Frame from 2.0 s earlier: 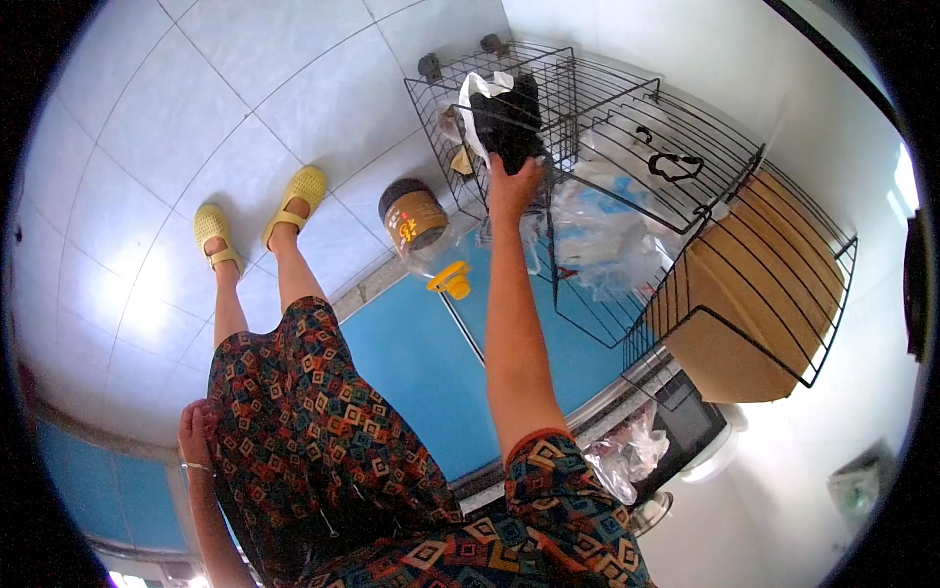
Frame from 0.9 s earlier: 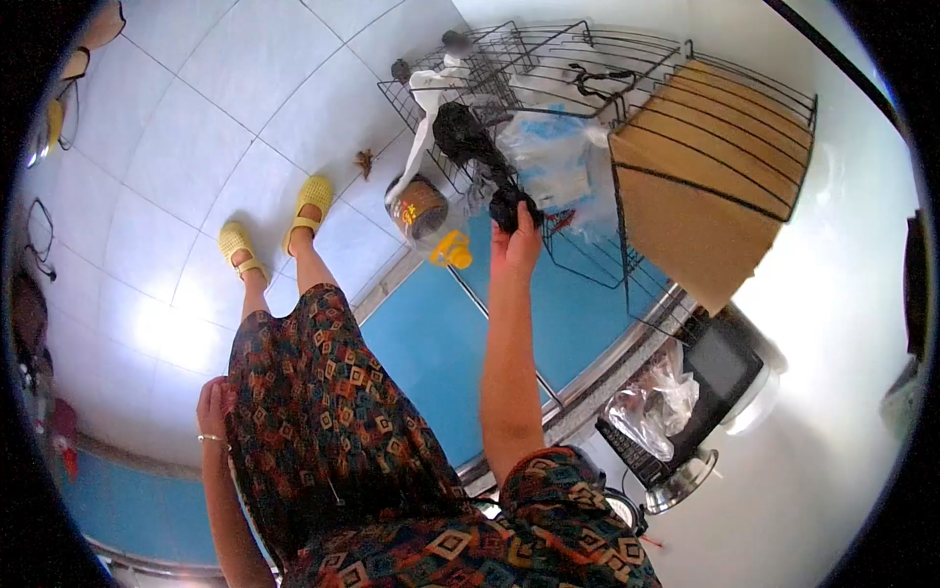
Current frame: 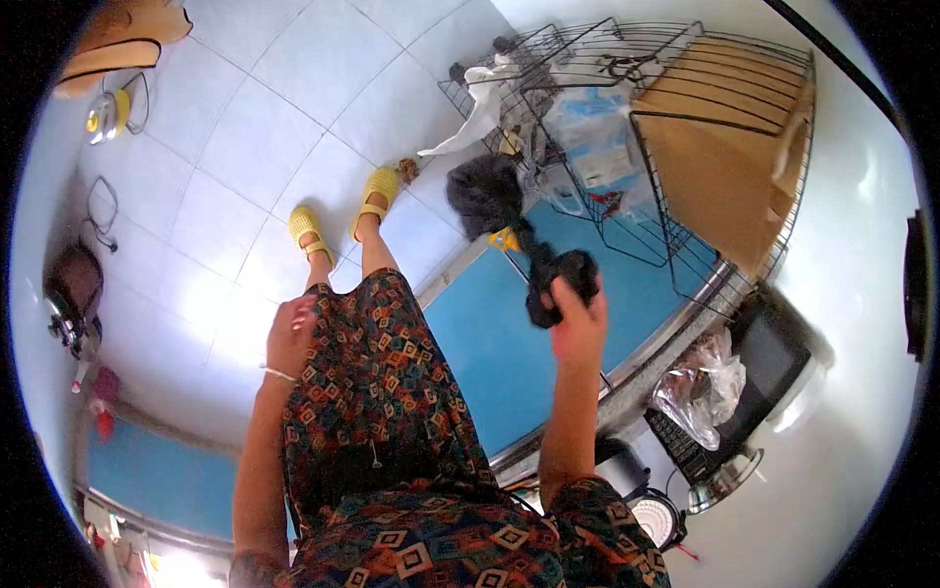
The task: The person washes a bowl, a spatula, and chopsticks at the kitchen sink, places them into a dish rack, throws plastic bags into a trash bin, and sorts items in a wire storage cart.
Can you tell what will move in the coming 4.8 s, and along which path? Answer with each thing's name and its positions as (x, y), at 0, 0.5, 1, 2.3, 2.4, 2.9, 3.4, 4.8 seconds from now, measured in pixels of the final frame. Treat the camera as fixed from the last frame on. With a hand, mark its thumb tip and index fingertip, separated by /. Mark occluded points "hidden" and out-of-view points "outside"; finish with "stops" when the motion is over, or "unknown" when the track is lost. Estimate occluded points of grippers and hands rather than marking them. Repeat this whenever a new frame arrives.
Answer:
black plastic bag: (517, 232) (452, 488) (670, 557) (536, 557) (529, 543) (525, 554) (548, 559) (546, 572)
left hand: (314, 315)/(311, 301) (389, 468)/(449, 450) (599, 535)/(666, 526) (543, 542)/(542, 532) (536, 521)/(536, 512) (542, 526)/(546, 527) (545, 555)/(553, 551) (549, 573)/(574, 555)
right hand: (557, 282)/(565, 263) (483, 559)/(505, 524) outside/(696, 582) (551, 577)/(547, 568) (542, 568)/(538, 559) (519, 576)/(515, 573) (516, 571)/(540, 572) (513, 584)/(525, 586)

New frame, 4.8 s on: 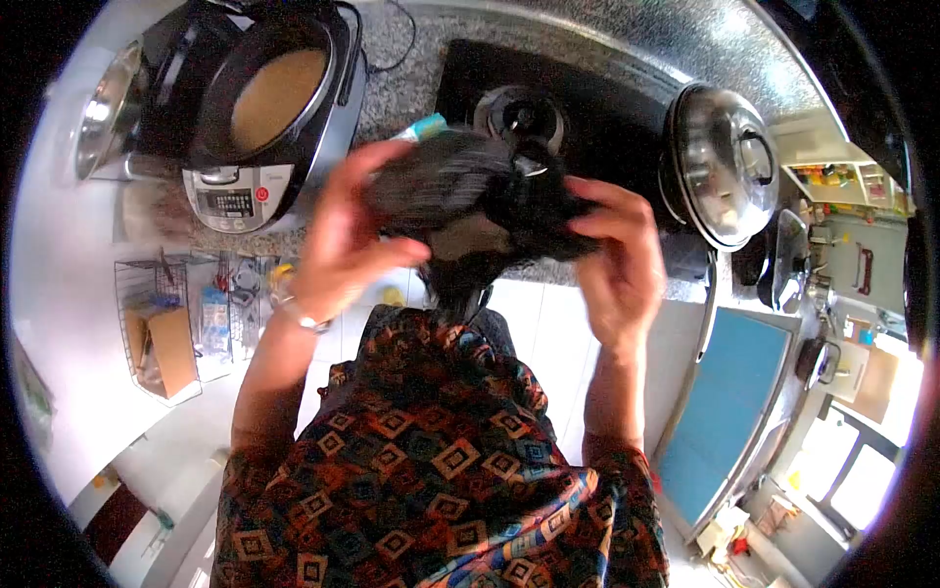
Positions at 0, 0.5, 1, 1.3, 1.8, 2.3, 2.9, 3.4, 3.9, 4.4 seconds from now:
black plastic bag: (473, 206) (427, 137) (505, 81) (589, 114) (609, 130) (529, 200) (388, 305) (294, 320) (147, 167) (184, 152)
left hand: (420, 257)/(388, 148) (455, 130)/(454, 111) (400, 183)/(367, 105) (495, 257)/(473, 162) (511, 246)/(518, 209) (457, 294)/(446, 260) (390, 345)/(367, 329) (270, 432)/(248, 419) (346, 456)/(348, 450) (393, 459)/(399, 453)
right hand: (587, 250)/(587, 226) (444, 215)/(482, 142) (457, 135)/(452, 122) (526, 159)/(497, 161) (525, 197)/(498, 188) (490, 349)/(486, 298) (388, 361)/(368, 332) (277, 311)/(270, 302) (145, 157)/(145, 149) (175, 153)/(187, 124)

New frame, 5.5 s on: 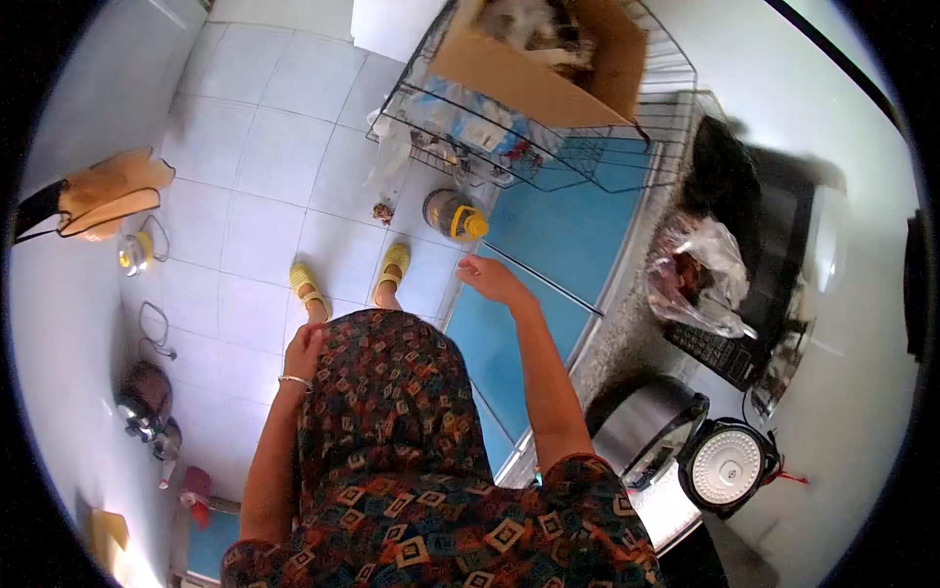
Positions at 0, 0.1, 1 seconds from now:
clear plastic bag: (473, 168) (473, 168) (499, 138)
left hand: (321, 333)/(324, 329) (326, 334)/(330, 330) (380, 356)/(388, 353)
right hand: (461, 270)/(464, 262) (457, 254)/(460, 247) (534, 152)/(555, 150)

